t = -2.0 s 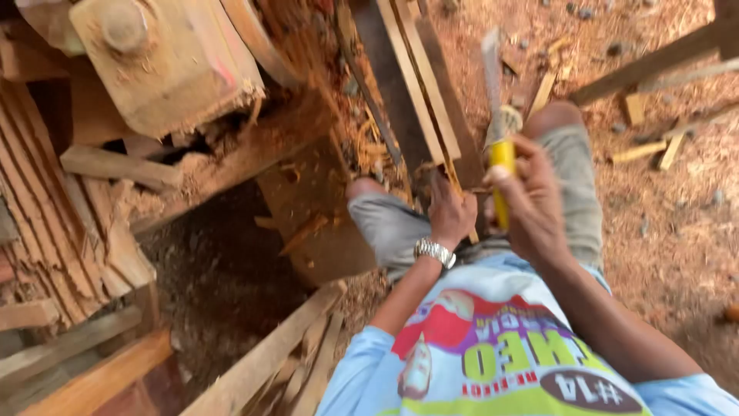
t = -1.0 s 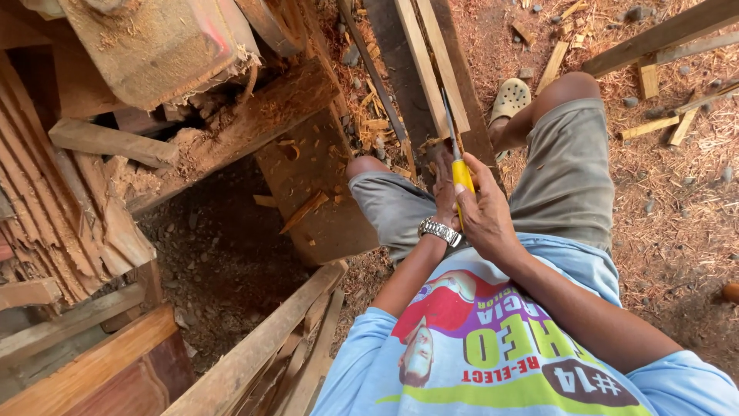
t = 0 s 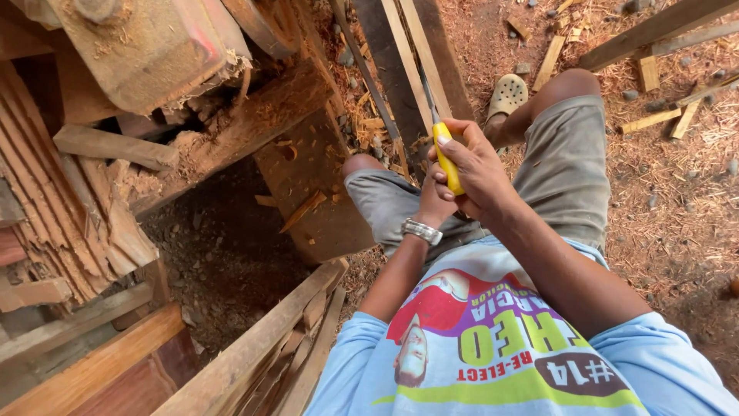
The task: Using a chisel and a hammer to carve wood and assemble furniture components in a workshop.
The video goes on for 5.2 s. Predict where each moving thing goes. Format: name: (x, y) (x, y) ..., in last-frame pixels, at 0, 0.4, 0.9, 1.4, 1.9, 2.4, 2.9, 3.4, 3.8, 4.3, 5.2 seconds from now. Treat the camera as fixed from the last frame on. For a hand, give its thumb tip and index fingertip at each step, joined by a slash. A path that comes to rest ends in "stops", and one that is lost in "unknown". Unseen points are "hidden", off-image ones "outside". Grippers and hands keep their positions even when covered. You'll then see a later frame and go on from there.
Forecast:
yellow-handled chisel: (438, 124) (438, 122) (442, 124) (436, 123) (457, 96) (448, 167) (441, 159) (440, 135) (442, 144) (440, 121) (435, 124)
left hand: (468, 186)/(450, 164) (407, 50)/(408, 40) (411, 50)/(406, 55) (460, 178)/(419, 123) (462, 163)/(413, 120) (455, 158)/(413, 117) (445, 155)/(411, 123) (447, 164)/(414, 121) (446, 161)/(415, 117) (442, 147)/(420, 122) (443, 152)/(434, 136)
right hand: (445, 135)/(442, 122) (439, 139)/(440, 122) (439, 144)/(443, 125) (434, 143)/(438, 123) (466, 125)/(466, 91) (457, 187)/(452, 169) (440, 178)/(445, 155) (442, 153)/(445, 141) (446, 156)/(446, 142) (448, 135)/(442, 124) (433, 149)/(444, 120)

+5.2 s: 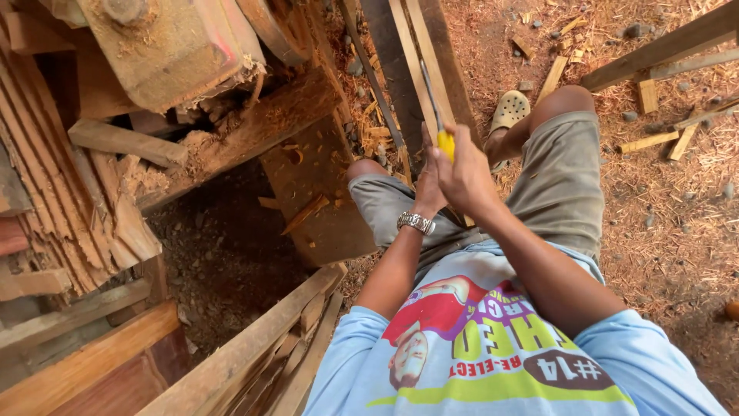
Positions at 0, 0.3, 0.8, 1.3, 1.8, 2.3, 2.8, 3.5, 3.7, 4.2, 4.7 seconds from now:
yellow-handled chisel: (440, 125) (449, 151) (452, 163) (443, 130) (521, 37) (489, 119) (490, 129) (468, 149) (479, 147) (477, 150) (460, 163)
left hand: (446, 156)/(437, 141) (459, 168)/(421, 125) (464, 166)/(419, 123) (460, 166)/(421, 125) (466, 173)/(420, 132) (436, 144)/(420, 112) (433, 85)/(429, 81) (431, 86)/(423, 84) (433, 86)/(426, 87) (413, 58)/(410, 68) (428, 72)/(420, 68)
right hand: (437, 149)/(449, 121) (449, 186)/(460, 148) (452, 195)/(461, 162) (438, 152)/(445, 132) (516, 77)/(538, 26) (480, 145)/(491, 122) (481, 154)/(489, 133) (467, 176)/(471, 154) (476, 173)/(482, 152) (476, 176)/(479, 154) (459, 187)/(460, 165)

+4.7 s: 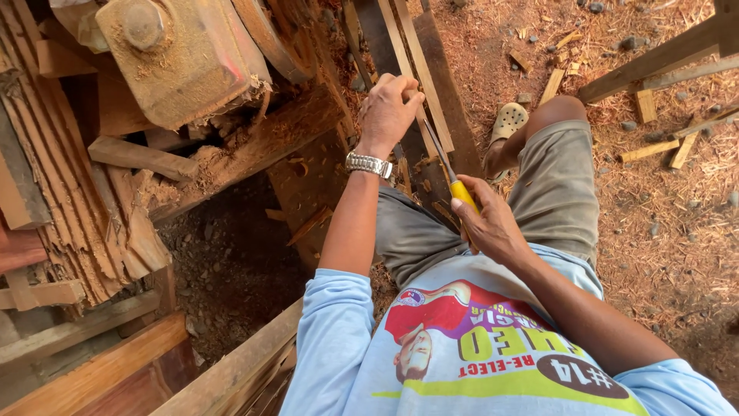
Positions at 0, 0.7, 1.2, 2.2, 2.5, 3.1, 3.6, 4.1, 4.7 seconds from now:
yellow-handled chisel: (454, 179) (446, 173) (437, 146) (447, 181) (439, 160) (438, 155) (446, 168) (444, 157) (434, 135)
left hand: (423, 94)/(416, 90) (423, 88)/(416, 91) (420, 89)/(413, 92) (400, 134)/(399, 129) (404, 145)/(404, 141) (430, 100)/(423, 86) (423, 87)/(417, 90) (422, 85)/(415, 86) (421, 88)/(416, 92)
right hand: (453, 202)/(455, 181) (447, 189)/(445, 176) (440, 158)/(436, 146) (457, 196)/(448, 184) (447, 173)/(440, 163) (443, 168)/(439, 154) (457, 179)/(451, 175) (450, 176)/(448, 167) (438, 165)/(448, 152)

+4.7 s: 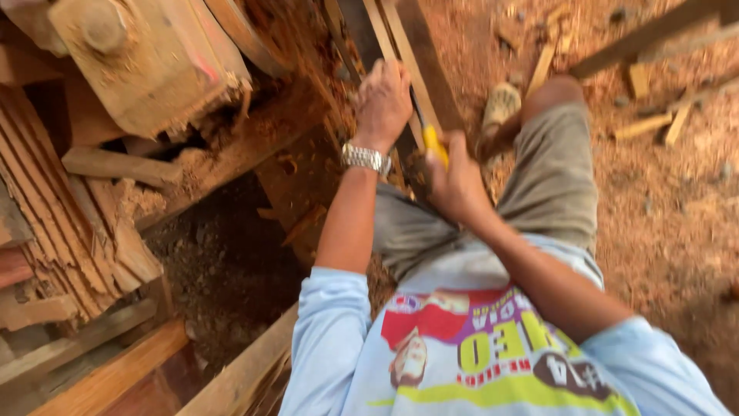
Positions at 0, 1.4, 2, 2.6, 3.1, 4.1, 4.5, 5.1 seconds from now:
yellow-handled chisel: (426, 129) (432, 141) (426, 129) (426, 118) (401, 112) (417, 35) (400, 54) (408, 61)
left hand: (409, 78)/(404, 82) (331, 73)/(332, 76) (404, 106)/(397, 92) (390, 88)/(384, 72) (393, 98)/(386, 82) (396, 69)/(383, 52) (399, 66)/(382, 47) (385, 47)/(373, 25)
right hand: (432, 160)/(442, 146) (441, 162)/(444, 150) (433, 151)/(435, 142) (434, 145)/(441, 130) (419, 149)/(419, 130) (441, 52)/(426, 39) (410, 73)/(405, 60) (421, 76)/(413, 62)

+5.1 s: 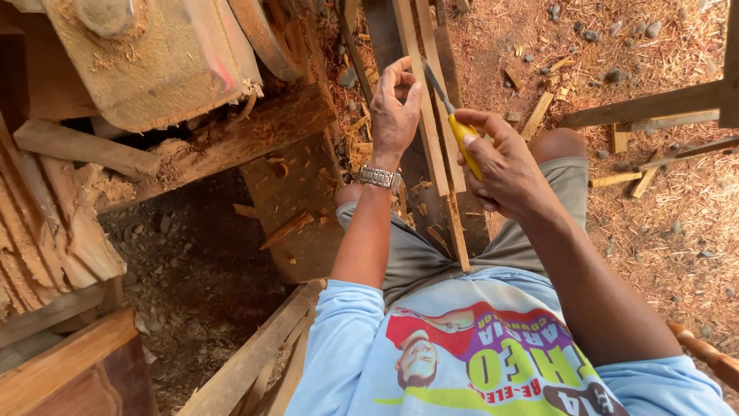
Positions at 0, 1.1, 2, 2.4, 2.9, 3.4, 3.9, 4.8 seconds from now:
yellow-handled chisel: (453, 116) (527, 109) (480, 80) (472, 75) (475, 58) (459, 99) (452, 117) (486, 132)
left hand: (416, 82)/(407, 58) (413, 54)/(408, 60) (426, 104)/(414, 94) (435, 105)/(419, 90) (434, 105)/(421, 88) (434, 106)/(421, 87) (422, 67)/(418, 54) (410, 50)/(414, 52)
right hand: (466, 135)/(455, 115) (544, 141)/(530, 117) (492, 88)/(503, 92) (479, 74)/(501, 84) (483, 67)/(504, 62) (464, 117)/(471, 114) (452, 138)/(454, 124) (485, 159)/(493, 138)

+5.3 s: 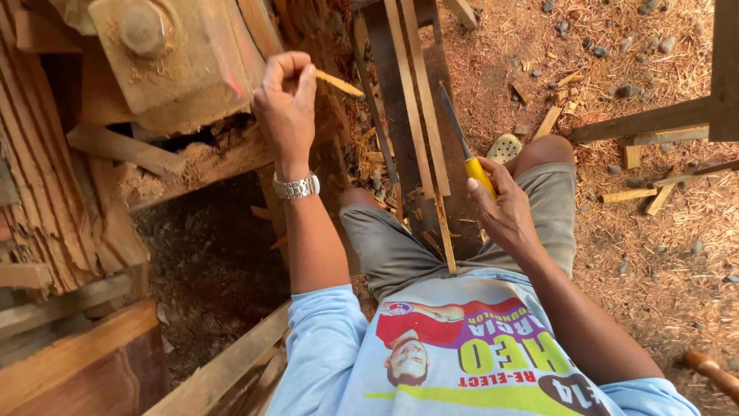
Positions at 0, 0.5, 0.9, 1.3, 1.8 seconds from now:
yellow-handled chisel: (469, 156) (442, 204) (432, 194) (426, 173) (438, 181)
left hand: (310, 68)/(309, 60) (435, 206)/(418, 173) (449, 216)/(414, 170) (448, 203)/(411, 163) (424, 215)/(381, 175)
right hand: (471, 181)/(477, 158) (445, 234)/(453, 195) (433, 229)/(445, 197) (425, 205)/(440, 172) (448, 221)/(462, 192)

